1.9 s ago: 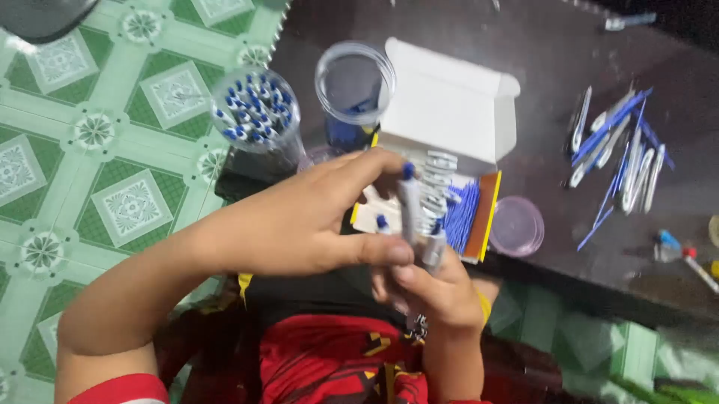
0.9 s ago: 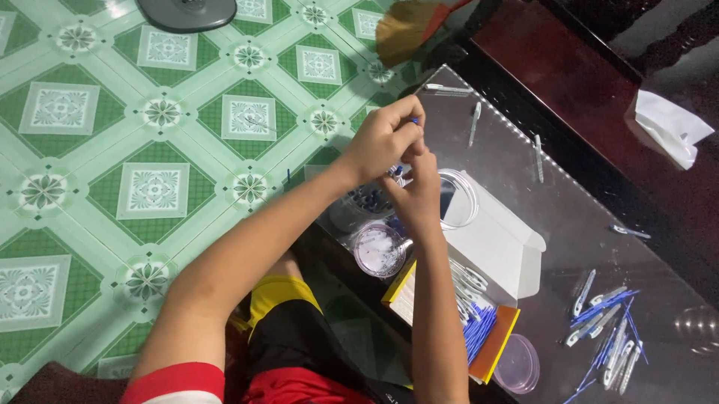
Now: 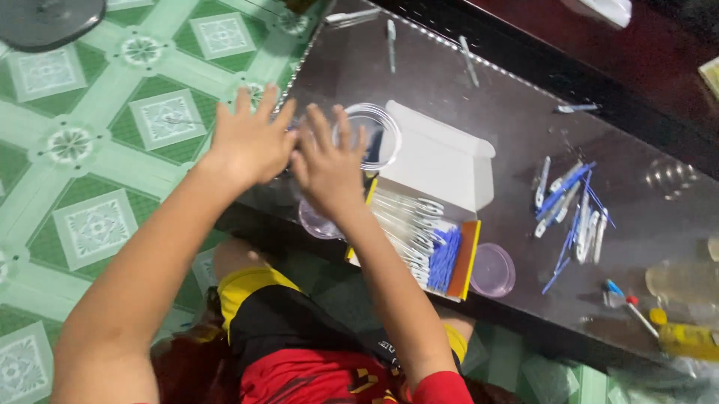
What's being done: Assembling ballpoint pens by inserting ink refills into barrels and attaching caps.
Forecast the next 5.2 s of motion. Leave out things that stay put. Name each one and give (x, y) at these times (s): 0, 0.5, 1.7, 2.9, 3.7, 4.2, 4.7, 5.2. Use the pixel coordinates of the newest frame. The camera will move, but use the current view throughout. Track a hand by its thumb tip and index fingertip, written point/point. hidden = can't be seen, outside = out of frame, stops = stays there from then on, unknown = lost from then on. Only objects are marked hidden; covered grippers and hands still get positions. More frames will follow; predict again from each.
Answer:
bunch of white and clear pen barrels: hidden hidden hidden (432, 288) (458, 310) (437, 304) (424, 299) (408, 295)
left hand: (292, 133)/(289, 106) (292, 134)/(282, 100) (391, 228)/(397, 223) (392, 284)/(415, 280) (344, 213)/(344, 204) (332, 215)/(339, 201) (327, 210)/(338, 201) (327, 211)/(331, 202)
right hand: (295, 153)/(300, 124) (434, 233)/(439, 223) (410, 244)/(411, 227) (416, 295)/(401, 276) (434, 307)/(440, 301) (411, 301)/(413, 299) (397, 301)/(398, 298) (385, 300)/(382, 302)

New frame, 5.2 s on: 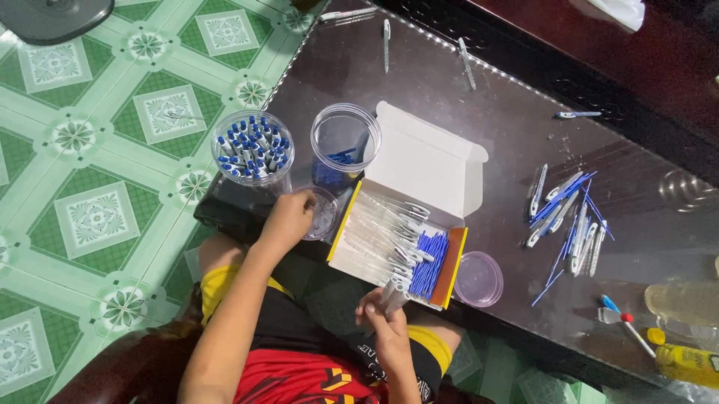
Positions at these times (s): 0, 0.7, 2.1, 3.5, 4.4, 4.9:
bunch of white and clear pen barrels: (391, 300) (355, 298) (372, 301) (375, 303) (377, 304) (377, 295)
left hand: (313, 211)/(319, 202) (336, 238)/(339, 232) (361, 279)/(371, 270) (365, 291)/(385, 267) (366, 293)/(381, 257) (375, 285)/(382, 273)
right hand: (367, 303)/(364, 305) (344, 308)/(340, 305) (371, 310)/(360, 313) (364, 305)/(360, 314) (364, 303)/(357, 303) (363, 294)/(363, 303)

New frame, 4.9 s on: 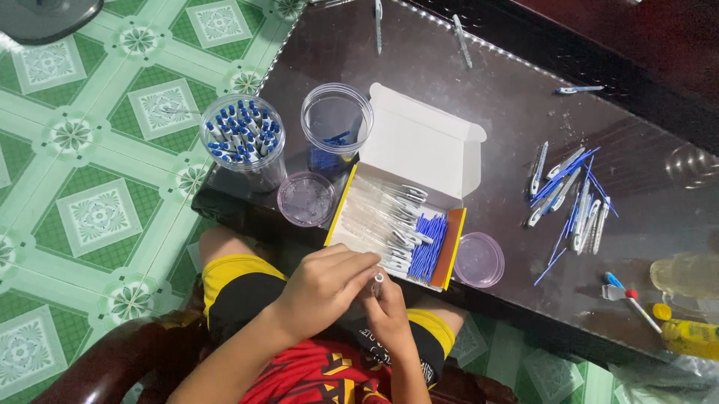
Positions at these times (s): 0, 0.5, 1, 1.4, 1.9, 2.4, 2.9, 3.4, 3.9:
bunch of white and clear pen barrels: (376, 283) (373, 275) (377, 272) (376, 282) (412, 294) (456, 315) (470, 315) stops
left hand: (372, 272)/(379, 260) (363, 265)/(375, 249) (375, 268)/(376, 256) (383, 273)/(385, 268) (425, 286)/(429, 284) (461, 308)/(465, 302) (424, 249)/(427, 242) (414, 241)/(407, 232) (434, 239)/(430, 239)
right hand: (362, 282)/(363, 292) (360, 276)/(361, 289) (365, 276)/(360, 275) (367, 281)/(362, 278) (403, 300)/(402, 283) (448, 308)/(443, 309) (460, 320)/(454, 323) (456, 312)/(450, 308) (456, 317)/(450, 314)

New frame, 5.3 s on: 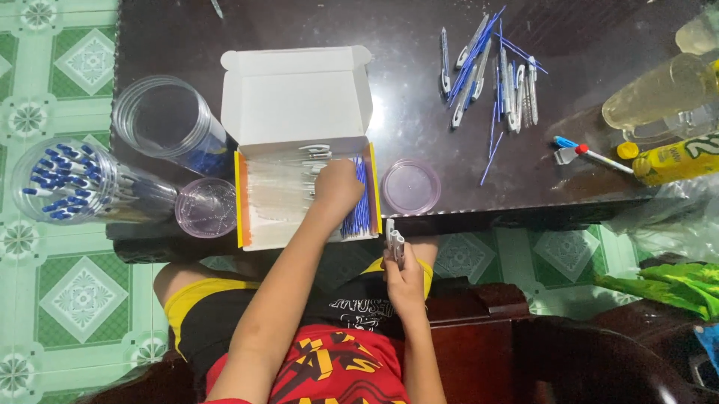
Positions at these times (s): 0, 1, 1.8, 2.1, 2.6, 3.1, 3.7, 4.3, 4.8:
bunch of white and clear pen barrels: (395, 246) (391, 250) (348, 276) (341, 280) (340, 281) (341, 281) (344, 282) (347, 287) (343, 288)
bunch of blue ink refills: hidden (337, 156) (268, 211) (262, 217) (252, 220) (246, 218) (264, 220) (265, 227) (255, 229)
left hand: (352, 181)/(351, 184) (345, 168)/(340, 173) (273, 212)/(269, 224) (265, 221)/(262, 232) (254, 225)/(253, 234) (249, 221)/(252, 225) (269, 231)/(270, 231) (266, 234)/(272, 227) (250, 230)/(257, 224)
right hand: (388, 254)/(385, 249) (387, 260)/(383, 258) (333, 283)/(328, 277) (325, 288)/(322, 281) (323, 287)/(319, 281) (320, 292)/(313, 288) (323, 294)/(316, 290) (330, 309)/(317, 304) (325, 312)/(309, 307)

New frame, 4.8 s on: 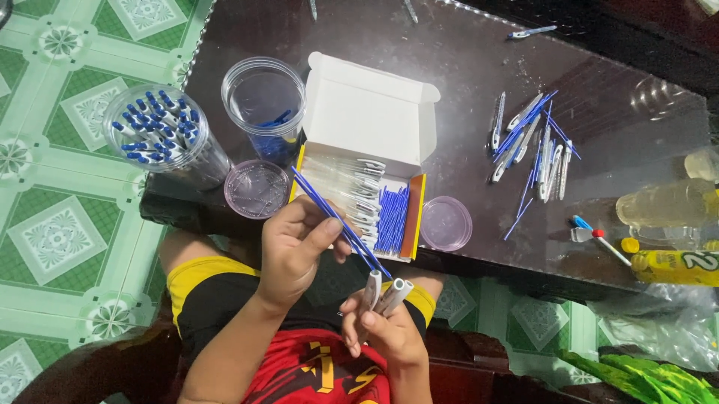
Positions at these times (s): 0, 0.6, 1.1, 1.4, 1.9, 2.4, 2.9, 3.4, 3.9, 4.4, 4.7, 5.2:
bunch of white and clear pen barrels: (383, 299) (375, 300) (361, 298) (364, 292) (360, 294) (359, 296) (359, 296) (364, 296) (365, 286) (361, 288) stops
bunch of blue ink refills: (340, 223) (335, 224) (363, 222) (370, 228) (372, 228) (370, 230) (371, 236) (376, 260) (339, 226) (316, 217) (302, 221) hidden
left hand: (338, 223)/(340, 219) (331, 223)/(334, 217) (366, 232)/(358, 233) (371, 239)/(354, 240) (371, 240)/(350, 233) (372, 243)/(358, 237) (375, 246)/(371, 244) (376, 273)/(349, 266) (351, 239)/(353, 226) (330, 222)/(329, 219) (314, 224)/(313, 222) (301, 273)/(317, 248)
right hand: (363, 317)/(345, 308) (358, 320)/(336, 312) (347, 313)/(329, 300) (348, 307)/(333, 300) (344, 312)/(331, 293) (349, 308)/(330, 296) (348, 309)/(328, 301) (351, 306)/(335, 297) (350, 297)/(336, 281) (348, 299)/(334, 284) (344, 301)/(331, 286) (339, 293)/(328, 280)

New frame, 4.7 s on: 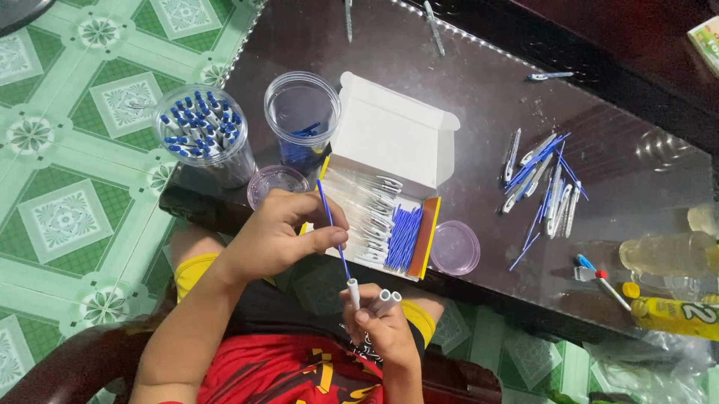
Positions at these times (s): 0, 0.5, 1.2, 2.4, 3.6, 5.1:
bunch of white and clear pen barrels: (372, 303) (371, 300) (410, 300) (372, 283) (385, 278) (376, 268)
small bunch of blue pen caps: hidden hidden hidden (312, 114) hidden (296, 117)
left hand: (345, 234)/(344, 232) (329, 280)/(341, 258) (332, 139)/(329, 134) (304, 117)/(291, 126) (238, 203)/(238, 202) (273, 109)/(269, 107)
right hand: (357, 314)/(344, 297) (352, 305)/(342, 291) (393, 302)/(382, 287) (361, 281)/(351, 273) (374, 277)/(367, 269) (364, 269)/(357, 264)

